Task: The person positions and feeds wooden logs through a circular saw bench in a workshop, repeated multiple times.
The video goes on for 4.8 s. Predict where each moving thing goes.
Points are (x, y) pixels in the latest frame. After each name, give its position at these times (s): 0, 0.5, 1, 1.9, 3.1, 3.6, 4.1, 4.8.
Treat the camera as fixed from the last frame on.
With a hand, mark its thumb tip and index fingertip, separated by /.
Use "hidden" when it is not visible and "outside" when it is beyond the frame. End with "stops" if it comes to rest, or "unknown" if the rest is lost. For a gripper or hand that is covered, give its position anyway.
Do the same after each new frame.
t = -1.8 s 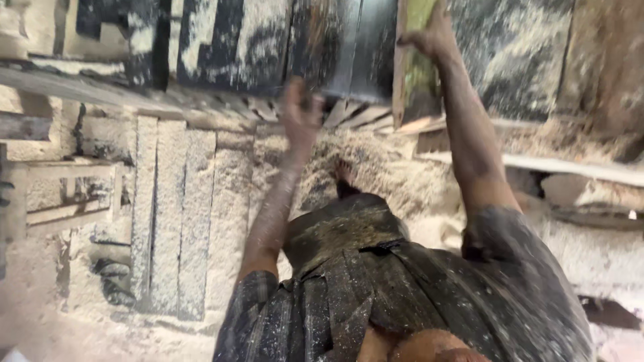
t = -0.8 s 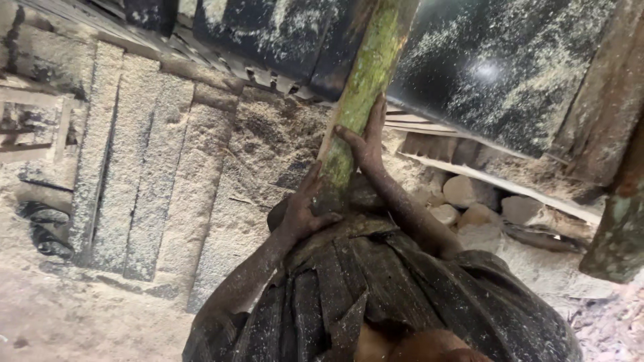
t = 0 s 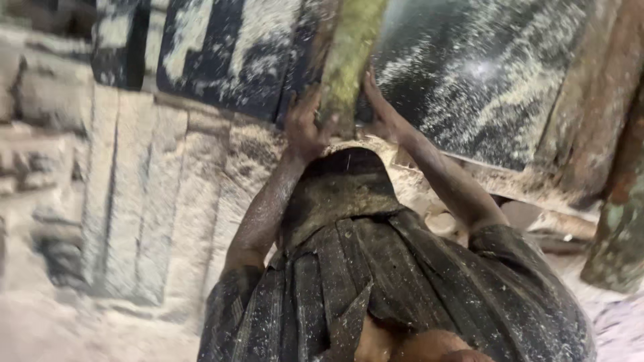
light green mossy split log: (349, 60) outside outside hidden hidden hidden hidden hidden
dark green rough-barked log: (619, 221) (619, 221) outside (471, 105) (376, 200) (374, 194) (378, 179) (379, 151)
left hand: (332, 114)/(322, 86) (297, 8)/outside (396, 162)/(368, 149) (456, 138)/(430, 117) (372, 315)/(382, 284) (368, 304)/(378, 272) (370, 289)/(380, 264) (370, 256)/(377, 231)
right hand: (350, 130)/(366, 68) (466, 143)/(472, 133) outside (549, 162)/(521, 140) (371, 322)/(406, 263) (371, 311)/(404, 255) (369, 304)/(406, 244) (370, 260)/(409, 210)

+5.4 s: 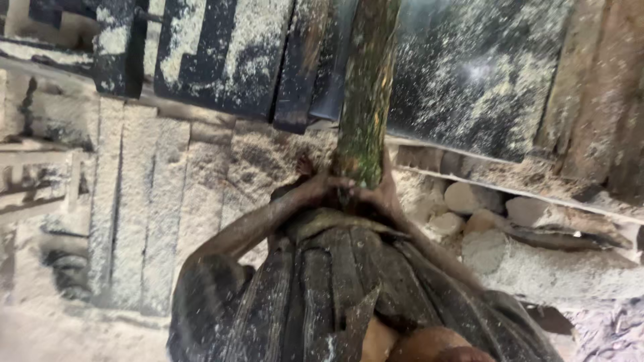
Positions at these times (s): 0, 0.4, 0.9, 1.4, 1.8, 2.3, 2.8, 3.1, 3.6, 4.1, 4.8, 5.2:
dark green rough-barked log: (367, 96) (369, 73) (376, 35) (416, 3) (416, 3) (413, 192) (346, 256) (340, 230) (345, 195) (347, 178) (351, 162) (349, 144)
left hand: (352, 183)/(359, 175) (354, 145)/(352, 147) (361, 73)/(360, 65) (356, 110)/(339, 84) (390, 137)/(371, 103) (404, 213)/(401, 201) (325, 322)/(324, 297) (322, 287)/(317, 265) (326, 260)/(324, 237) (324, 246)/(320, 223) (320, 263)/(309, 210) (318, 248)/(311, 194)
right hand: (351, 200)/(380, 149) (358, 153)/(388, 103) (381, 43)/(400, 1) (439, 24)/(447, 17) (509, 102)/(522, 96) (415, 229)/(429, 194) (337, 331)/(363, 282) (331, 296)/(357, 257) (342, 273)/(358, 234) (333, 254)/(358, 215) (348, 274)/(363, 217) (340, 252)/(359, 202)

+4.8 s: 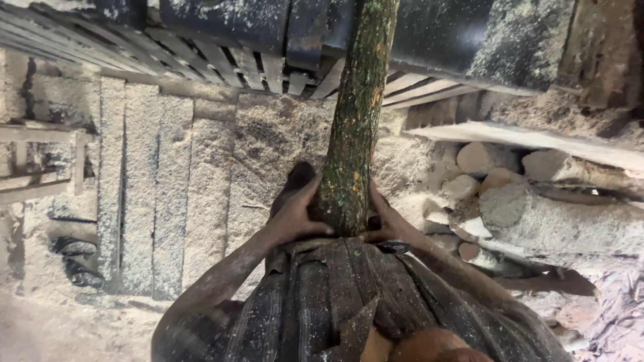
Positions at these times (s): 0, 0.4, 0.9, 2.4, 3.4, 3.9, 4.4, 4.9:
dark green rough-barked log: (358, 116) (354, 95) (352, 45) hidden (384, 129) (326, 158) (305, 137) (294, 105)
thin dark guide bar: (286, 35) (286, 35) (286, 35) (293, 68) hidden hidden hidden (253, 6)
left hand: (331, 229)/(314, 173) (328, 213)/(316, 155) (327, 136)/(315, 99) (294, 171)/(287, 173) (363, 216)/(363, 188) (310, 265)/(299, 226) (293, 255)/(272, 211) (282, 219)/(264, 182)
right hand: (362, 238)/(375, 177) (352, 216)/(369, 160) (350, 137)/(370, 82) (360, 75)/(369, 58) (378, 115)/(413, 80) (315, 161)/(357, 128) (288, 126)/(338, 96) (287, 185)/(313, 112)

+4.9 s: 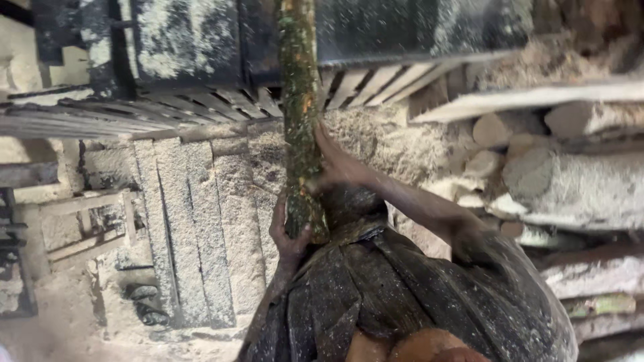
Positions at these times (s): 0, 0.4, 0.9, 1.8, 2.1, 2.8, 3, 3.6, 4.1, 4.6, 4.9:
dark green rough-barked log: (301, 116) (312, 76) (309, 9) hidden hidden hidden hidden hidden hidden hidden hidden
thick dark brown log: hidden hidden hidden hidden outside outside outside outside (525, 114) (499, 93) (430, 76)
thin dark guide bar: (243, 42) (243, 42) (243, 42) (264, 27) outside hidden hidden hidden hidden hidden hidden
left hand: (307, 221)/(286, 190) (315, 163)/(295, 133) (299, 48)/(282, 26) (272, 98)/(264, 102) (279, 26)/(271, 25) (319, 68)/(284, 47) (416, 137)/(403, 108) (565, 232)/(587, 208) (466, 136)/(436, 121) (481, 179)/(466, 111) (392, 111)/(392, 99)
right hand: (307, 189)/(320, 118) (336, 187)/(329, 117) (331, 82)/(340, 38) (343, 69)/(348, 54) (341, 62)/(346, 41) (364, 74)/(367, 61) (494, 145)/(482, 143) outside outside/(639, 149) (532, 126)/(494, 105) (473, 101)/(449, 93)

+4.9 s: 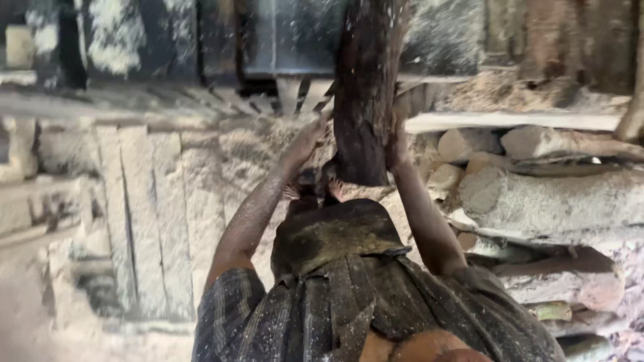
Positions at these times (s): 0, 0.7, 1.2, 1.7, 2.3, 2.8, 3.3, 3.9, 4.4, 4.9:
thick dark brown log: (367, 90) (340, 133) (333, 145) (342, 131) (338, 110) (336, 85) (336, 56) outside outside outside
left hand: (321, 122)/(332, 109) (317, 189)/(327, 189) (316, 203)/(326, 186) (323, 197)/(330, 182) (317, 176)/(324, 162) (317, 131)/(324, 136) (319, 115)/(318, 107) (296, 62)/(286, 55) (267, 39)/(252, 21) (266, 53)/(251, 33)
right hand: (405, 118)/(388, 108) (345, 189)/(362, 164) (341, 198)/(359, 170) (346, 191)/(369, 163) (342, 170)/(362, 143) (341, 126)/(360, 105) (345, 79)/(364, 65) (338, 4)/(364, 1) outside outside

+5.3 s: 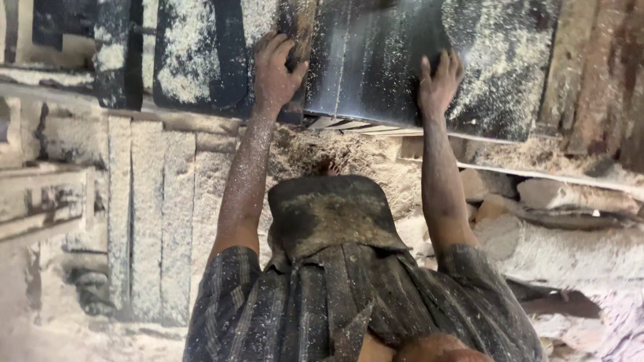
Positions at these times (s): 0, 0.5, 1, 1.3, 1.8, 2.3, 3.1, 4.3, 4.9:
thick dark brown log: (385, 26) (410, 68) (436, 113) (414, 120) (367, 219) (363, 231) (363, 232) (369, 146) (365, 132)
left hand: (303, 66)/(290, 44) (311, 77)/(297, 57) (368, 131)/(361, 114) (400, 146)/(402, 153) (340, 295)/(336, 276) (337, 324)/(334, 303) (328, 343)/(327, 310) (348, 194)/(334, 169) (352, 198)/(333, 167)
right hand: (424, 62)/(443, 53) (450, 109)/(455, 101) (464, 120)/(481, 94) (412, 137)/(439, 115) (349, 316)/(391, 265) (345, 340)/(388, 288) (339, 360)/(381, 300) (364, 185)/(401, 156) (369, 190)/(372, 170)

